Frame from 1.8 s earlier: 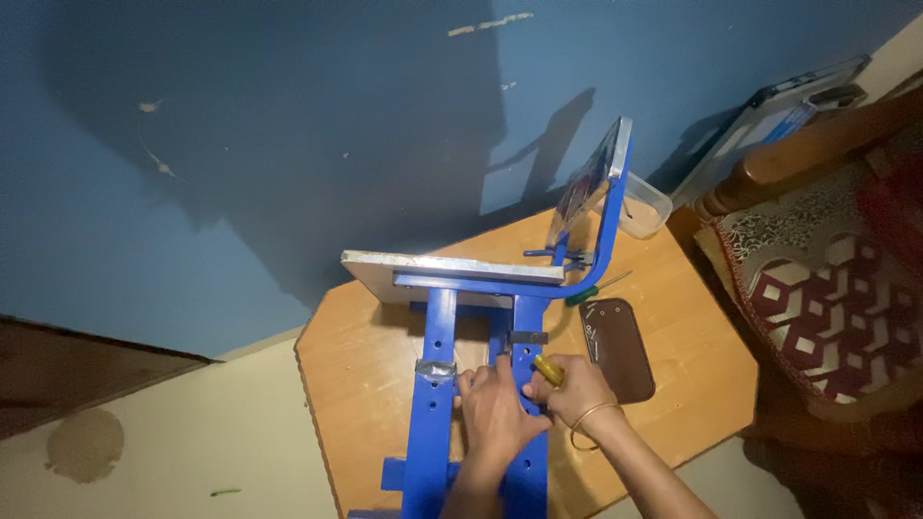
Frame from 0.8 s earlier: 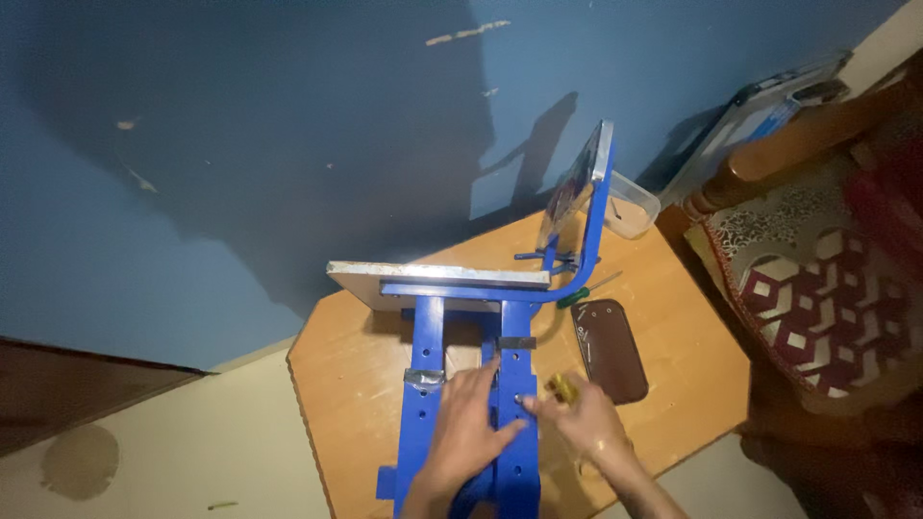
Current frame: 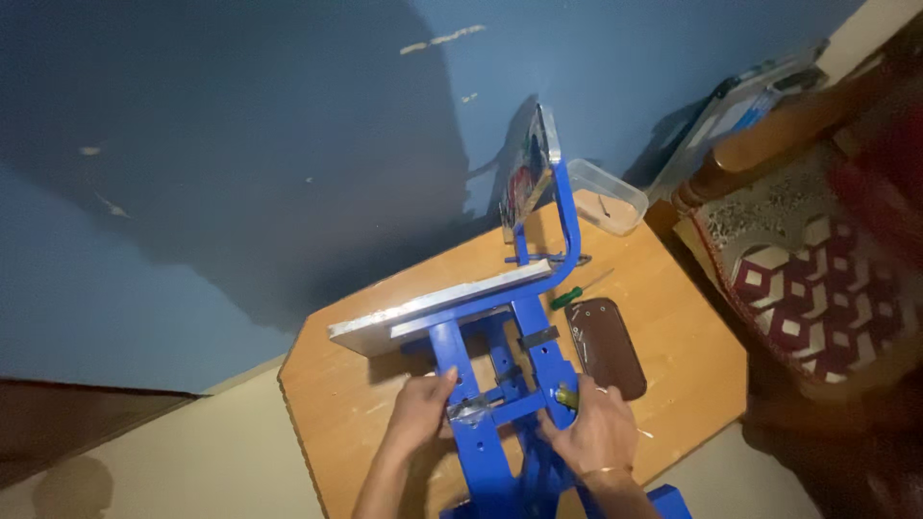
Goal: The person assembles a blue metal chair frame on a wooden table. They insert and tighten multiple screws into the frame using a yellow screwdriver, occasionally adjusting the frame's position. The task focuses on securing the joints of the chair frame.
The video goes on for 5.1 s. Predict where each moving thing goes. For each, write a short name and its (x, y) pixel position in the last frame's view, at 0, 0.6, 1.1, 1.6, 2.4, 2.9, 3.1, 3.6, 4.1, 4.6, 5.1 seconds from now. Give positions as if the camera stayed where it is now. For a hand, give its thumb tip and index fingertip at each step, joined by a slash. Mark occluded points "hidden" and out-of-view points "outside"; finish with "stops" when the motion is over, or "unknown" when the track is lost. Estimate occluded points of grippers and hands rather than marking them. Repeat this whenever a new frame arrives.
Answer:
yellow screwdriver: (567, 398) (569, 411) (571, 401) (571, 399) (575, 398) (590, 409) (580, 408) (574, 402) (579, 393) (573, 384) (576, 381)
left hand: (455, 369)/(457, 399) (425, 363)/(469, 368) (437, 354)/(467, 365) (461, 434)/(460, 423) (460, 410)/(437, 364) (489, 407)/(483, 361) (533, 388)/(511, 354) (556, 361)/(546, 371) (559, 358)/(547, 357) (552, 357)/(535, 365) (551, 360)/(534, 373)
right hand: (538, 413)/(574, 384) (538, 421)/(568, 382) (538, 418)/(573, 376) (536, 412)/(571, 374) (541, 415)/(580, 377) (553, 422)/(577, 379) (561, 404)/(563, 385) (581, 406)/(562, 388) (577, 399)/(573, 384) (568, 398)/(567, 382) (561, 394)/(568, 381)

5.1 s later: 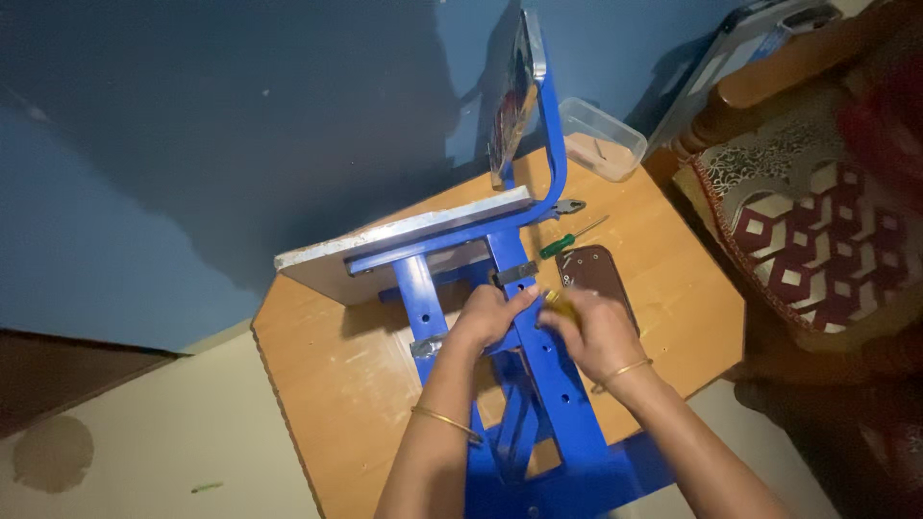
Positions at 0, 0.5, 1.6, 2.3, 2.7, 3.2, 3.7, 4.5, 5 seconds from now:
yellow screwdriver: (560, 304) (565, 309) (583, 345) (573, 346) (570, 348) (617, 261) (536, 237) (556, 309) (558, 306)
left hand: (536, 290)/(519, 309) (535, 289)/(525, 304) (523, 276)/(508, 313) (525, 275)/(518, 295) (521, 271)/(507, 302) (584, 338)/(494, 299) (562, 343)/(501, 301) (556, 328)/(508, 306) (567, 332)/(509, 306)
right hand: (543, 318)/(552, 305) (546, 323)/(552, 310) (571, 344)/(585, 333) (565, 354)/(580, 331) (562, 356)/(578, 337) (594, 254)/(594, 254) (517, 241)/(521, 241) (531, 329)/(539, 319) (533, 325)/(543, 323)

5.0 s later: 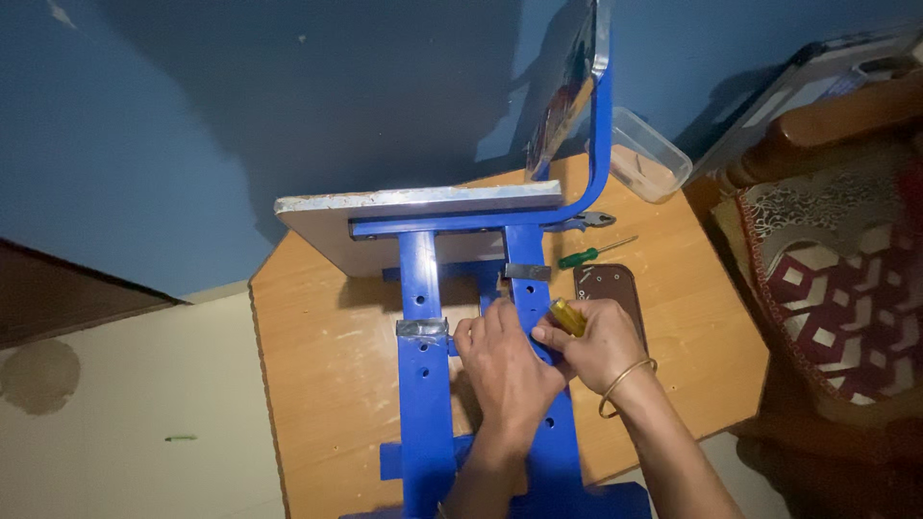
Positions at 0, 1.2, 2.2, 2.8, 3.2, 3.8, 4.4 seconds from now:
yellow screwdriver: (568, 317) (613, 346) (589, 290) (573, 339) (564, 330) stops
left hand: (574, 347)/(517, 307) (571, 345)/(518, 312) (558, 351)/(513, 297) (568, 326)/(542, 307) (570, 351)/(528, 310) (538, 336)/(512, 308) (541, 343)/(513, 312)
right hand: (538, 333)/(549, 332) (593, 326)/(566, 353) (590, 296)/(588, 288) (549, 349)/(539, 336) (538, 348)/(525, 336) (543, 344)/(543, 355) (537, 350)/(515, 339)

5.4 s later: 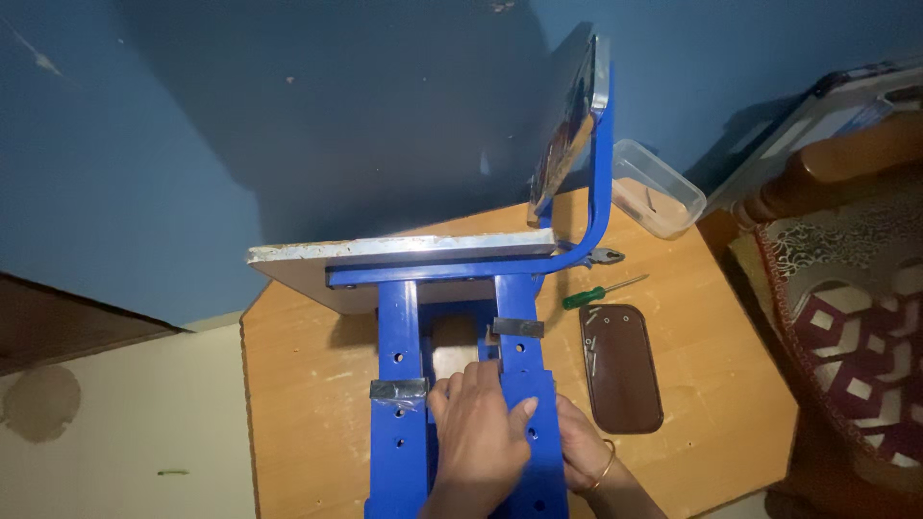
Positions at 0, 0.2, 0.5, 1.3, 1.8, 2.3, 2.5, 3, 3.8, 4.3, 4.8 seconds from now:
yellow screwdriver: hidden hidden hidden (562, 395) (558, 388) (554, 382) (561, 391) (560, 391) (559, 389) (557, 388) (571, 377)
left hand: (532, 404)/(504, 367) (530, 406)/(503, 367) (533, 407)/(504, 367) (533, 402)/(503, 369) (533, 404)/(503, 365) (530, 407)/(504, 368) (530, 404)/(501, 364) (522, 420)/(513, 358) (529, 411)/(523, 397) stops
right hand: (533, 402)/(511, 400) (536, 398)/(509, 391) (524, 391)/(498, 387) (533, 412)/(520, 391) (531, 402)/(508, 388) (522, 398)/(506, 388) (529, 405)/(515, 387) (526, 409)/(513, 384) (529, 404)/(511, 390) (525, 408)/(509, 387) (551, 376)/(551, 373)

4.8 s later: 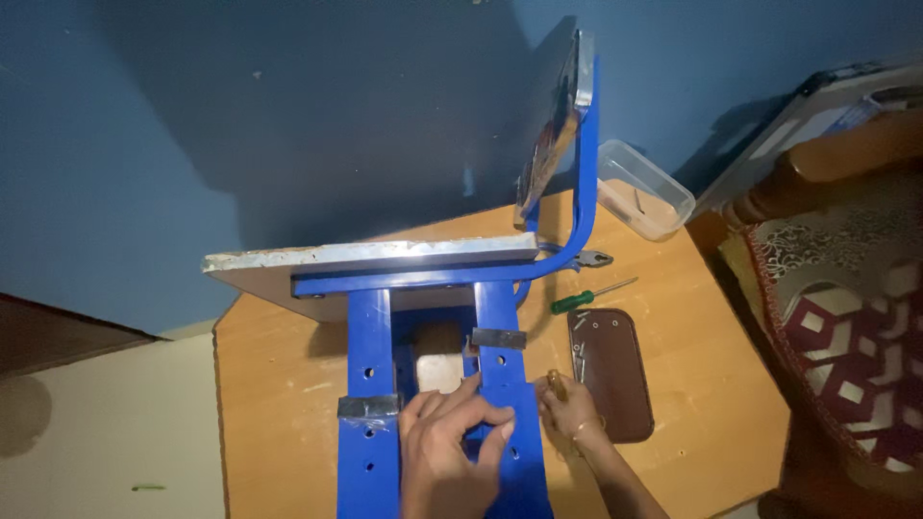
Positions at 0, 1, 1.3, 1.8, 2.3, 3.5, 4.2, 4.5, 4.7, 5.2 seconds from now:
right hand: (539, 385)/(539, 381) (511, 414)/(498, 395) (519, 416)/(504, 394) (511, 420)/(501, 405) (512, 414)/(495, 383) (557, 385)/(491, 393) (587, 383)/(497, 391) (588, 386)/(499, 394) (555, 387)/(502, 399) (512, 415)/(491, 388)

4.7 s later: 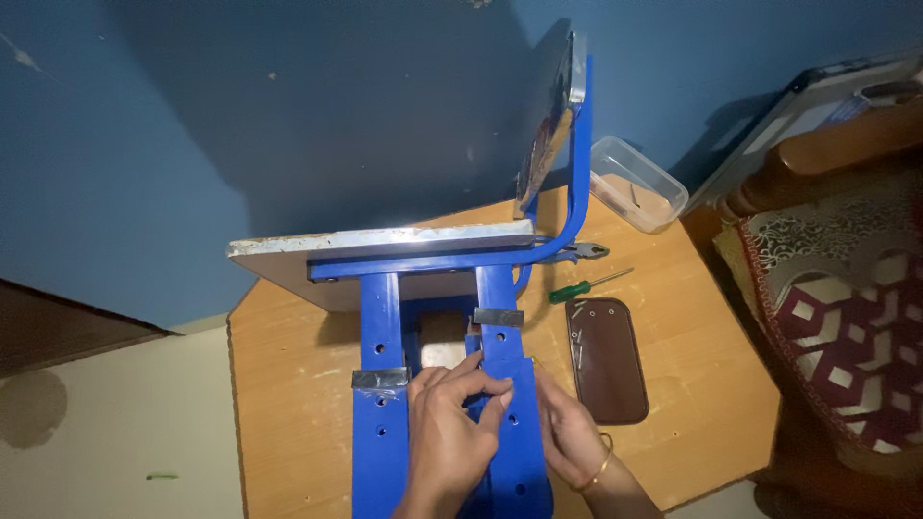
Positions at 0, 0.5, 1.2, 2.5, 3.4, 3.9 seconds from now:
silver screw: (580, 358) (580, 358) (580, 358) hidden hidden (439, 415)
left hand: (507, 399)/(506, 386) (508, 399)/(506, 387) (506, 398)/(505, 384) (529, 395)/(526, 373) (626, 339)/(611, 306) (350, 420)/(328, 393)
right hand: (555, 365)/(503, 376) (512, 392)/(492, 366) (510, 399)/(491, 371) (578, 343)/(582, 336) (616, 341)/(605, 332) (454, 424)/(445, 413)

